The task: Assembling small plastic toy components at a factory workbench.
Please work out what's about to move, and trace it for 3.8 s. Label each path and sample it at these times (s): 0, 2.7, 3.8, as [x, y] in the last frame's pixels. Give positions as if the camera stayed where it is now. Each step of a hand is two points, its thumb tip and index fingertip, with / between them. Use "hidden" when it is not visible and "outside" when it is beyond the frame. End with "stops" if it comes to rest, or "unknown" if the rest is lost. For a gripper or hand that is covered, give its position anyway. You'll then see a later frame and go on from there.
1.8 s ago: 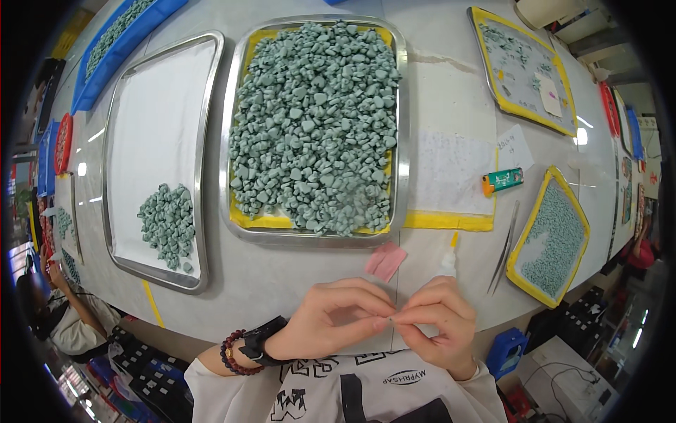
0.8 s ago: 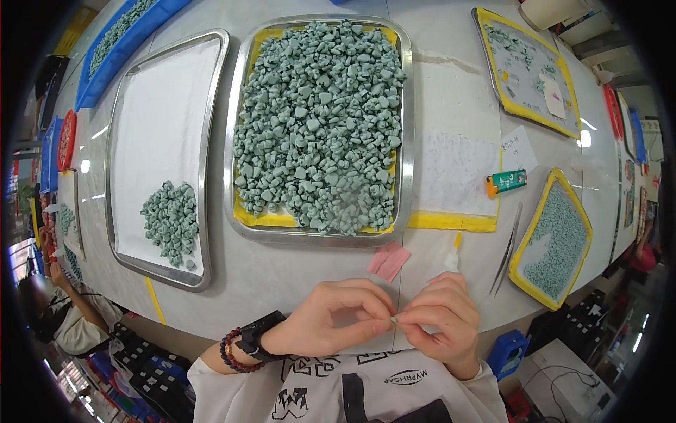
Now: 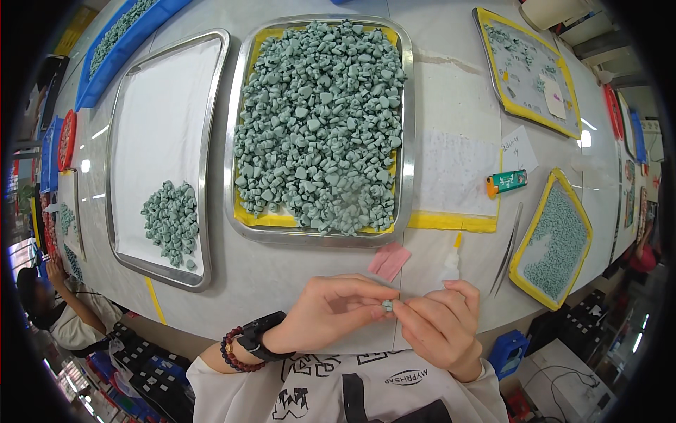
white glue bottle with yellow nozzle: [451, 268] [451, 268] [479, 326]
left hand: [378, 312]/[395, 293] [210, 267]/[202, 248] [293, 210]/[294, 189]

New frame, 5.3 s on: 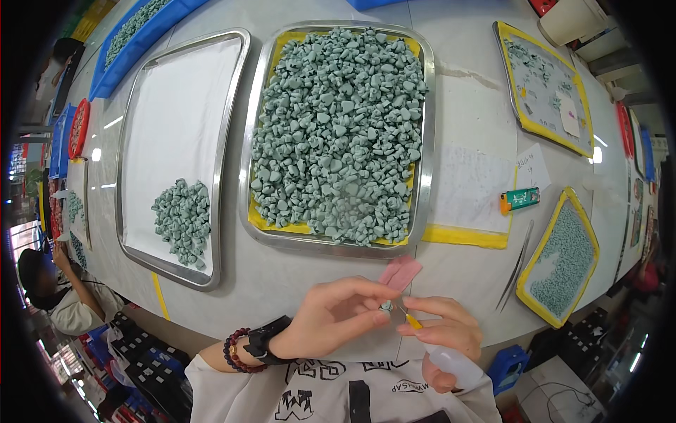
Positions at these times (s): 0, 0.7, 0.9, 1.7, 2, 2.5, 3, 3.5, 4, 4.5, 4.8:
white glue bottle with yellow nozzle: [452, 362] [447, 361] [451, 363] [448, 282] stops
small green plastic toy piece: [386, 307] [389, 308] [388, 310] [375, 305] [381, 308] [384, 313] [396, 341] [395, 331] [393, 322] [388, 319] [390, 324]
left hand: [378, 316]/[393, 293] [379, 318]/[393, 295] [378, 319]/[392, 296] [369, 317]/[382, 295] [373, 319]/[388, 298] [376, 319]/[390, 300] [380, 347]/[408, 328] [383, 341]/[405, 322] [381, 333]/[400, 313] [381, 328]/[399, 308] [379, 327]/[397, 315]
right hand: [449, 387]/[423, 329] [442, 380]/[417, 331] [445, 380]/[419, 331] [497, 285]/[498, 277] [561, 276]/[564, 273] [554, 268]/[557, 266] [405, 330]/[406, 327] [413, 329]/[409, 328] [406, 334]/[401, 328] [407, 327]/[402, 321] [399, 330]/[403, 325]

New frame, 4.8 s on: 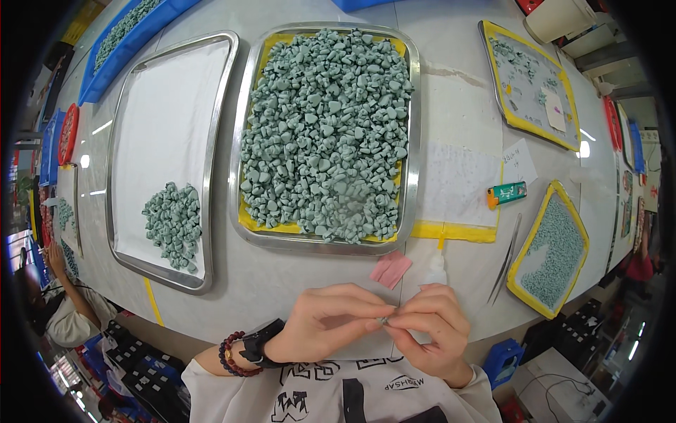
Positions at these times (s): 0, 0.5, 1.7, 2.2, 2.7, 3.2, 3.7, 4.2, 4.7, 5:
white glue bottle with yellow nozzle: [436, 272] [436, 272] [438, 308] [467, 330] [499, 363] [447, 358] [449, 352] [450, 353] [462, 326] [448, 268]
small green plastic toy piece: [382, 320] [383, 321] hidden hidden [371, 306] [367, 299] [370, 305] [370, 306] [365, 304] [359, 303]
left hand: [371, 324]/[389, 311] [367, 322]/[388, 311] [181, 233]/[174, 212] [271, 188]/[284, 176] [359, 311]/[371, 291] [360, 307]/[373, 286] [363, 312]/[377, 291] [362, 313]/[377, 292] [359, 312]/[371, 294] [353, 309]/[363, 293]
right hand: [391, 325]/[395, 321] [391, 321]/[396, 315] [405, 316]/[432, 287] [427, 320]/[473, 297] [457, 393]/[449, 341] [415, 384]/[402, 328] [429, 373]/[404, 325] [420, 370]/[403, 329] [431, 325]/[440, 294] [479, 278]/[478, 272]

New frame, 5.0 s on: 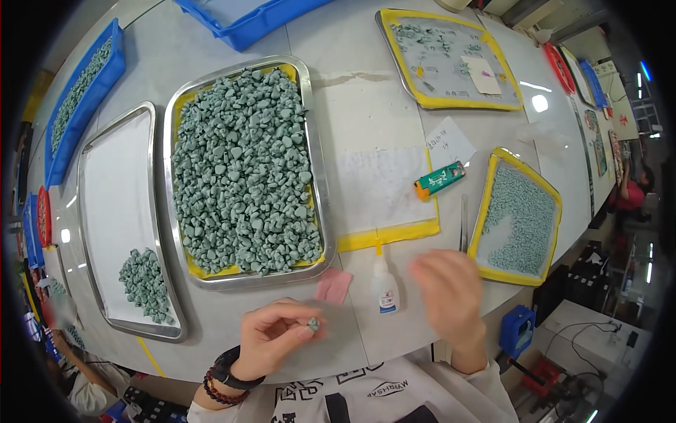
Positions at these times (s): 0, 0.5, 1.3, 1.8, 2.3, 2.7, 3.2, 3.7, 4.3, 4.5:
white glue bottle with yellow nozzle: [386, 288] [386, 288] [386, 288] [386, 288] [386, 288] [386, 288] [386, 288] [386, 288] [386, 288] [382, 305]
small green plastic toy piece: [313, 324] [323, 327] [329, 324] [326, 320] [329, 320] [326, 326] [329, 327] [324, 324] hidden hidden
left hand: [308, 330]/[315, 314] [315, 330]/[325, 316] [324, 331]/[331, 313] [319, 327]/[328, 307] [321, 327]/[328, 311] [319, 332]/[326, 316] [320, 335]/[330, 318] [317, 329]/[327, 314] [163, 294]/[154, 278] [249, 289]/[247, 270]
right hand: [435, 273]/[430, 267] [500, 235]/[501, 230] [428, 316]/[429, 313] [345, 324]/[338, 321] [346, 324]/[340, 321] [342, 326]/[339, 322] [343, 327]/[341, 323] [343, 329]/[341, 325] [399, 306]/[406, 274] [387, 320]/[387, 277]

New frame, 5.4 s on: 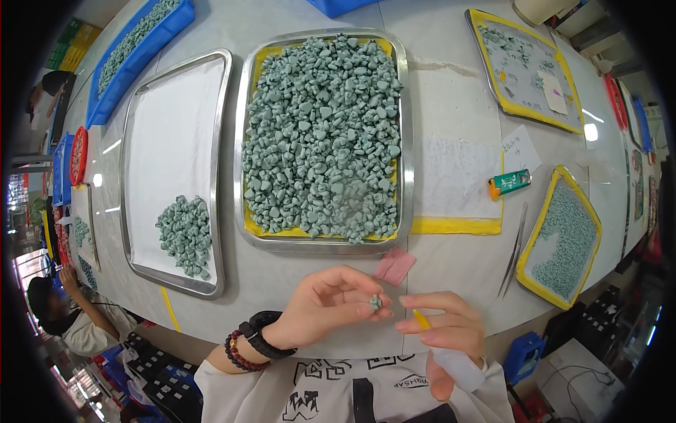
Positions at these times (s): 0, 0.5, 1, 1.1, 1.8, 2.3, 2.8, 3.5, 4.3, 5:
white glue bottle with yellow nozzle: [456, 365] [439, 353] [441, 353] [442, 353] [448, 278] stops
left hand: [365, 309]/[379, 289] [369, 315]/[382, 292] [368, 314]/[379, 293] [368, 315]/[379, 293] [359, 311]/[369, 291] [373, 315]/[381, 298] [371, 321]/[383, 305] [374, 319]/[387, 299] [369, 307]/[380, 288] [369, 313]/[382, 302]
right hand: [438, 399]/[437, 335] [427, 377]/[404, 325] [425, 375]/[405, 326] [426, 374]/[406, 326] [455, 281]/[456, 276] [552, 246]/[554, 245] [553, 250]/[555, 247] [401, 318]/[395, 313] [392, 314]/[387, 304] [391, 313]/[393, 309]

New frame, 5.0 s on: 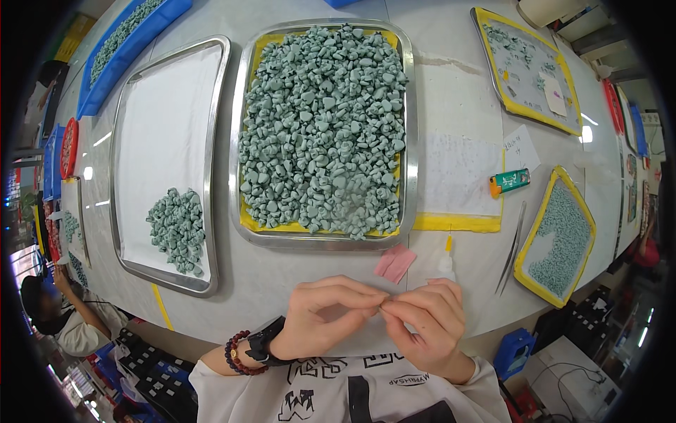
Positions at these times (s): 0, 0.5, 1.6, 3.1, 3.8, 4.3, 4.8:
white glue bottle with yellow nozzle: [446, 269] [446, 269] [458, 316] [413, 342] [450, 354] [447, 351] [444, 349]
left hand: [367, 311]/[382, 300] [369, 314]/[379, 305] [274, 218]/[276, 205] [372, 310]/[384, 292] [375, 307]/[387, 282] [375, 311]/[386, 283] unknown
right hand: [389, 310]/[392, 307] [407, 322]/[415, 312] [423, 311]/[453, 286] [383, 324]/[393, 318] [425, 383]/[430, 322] [437, 373]/[413, 319] [422, 370]/[406, 320]

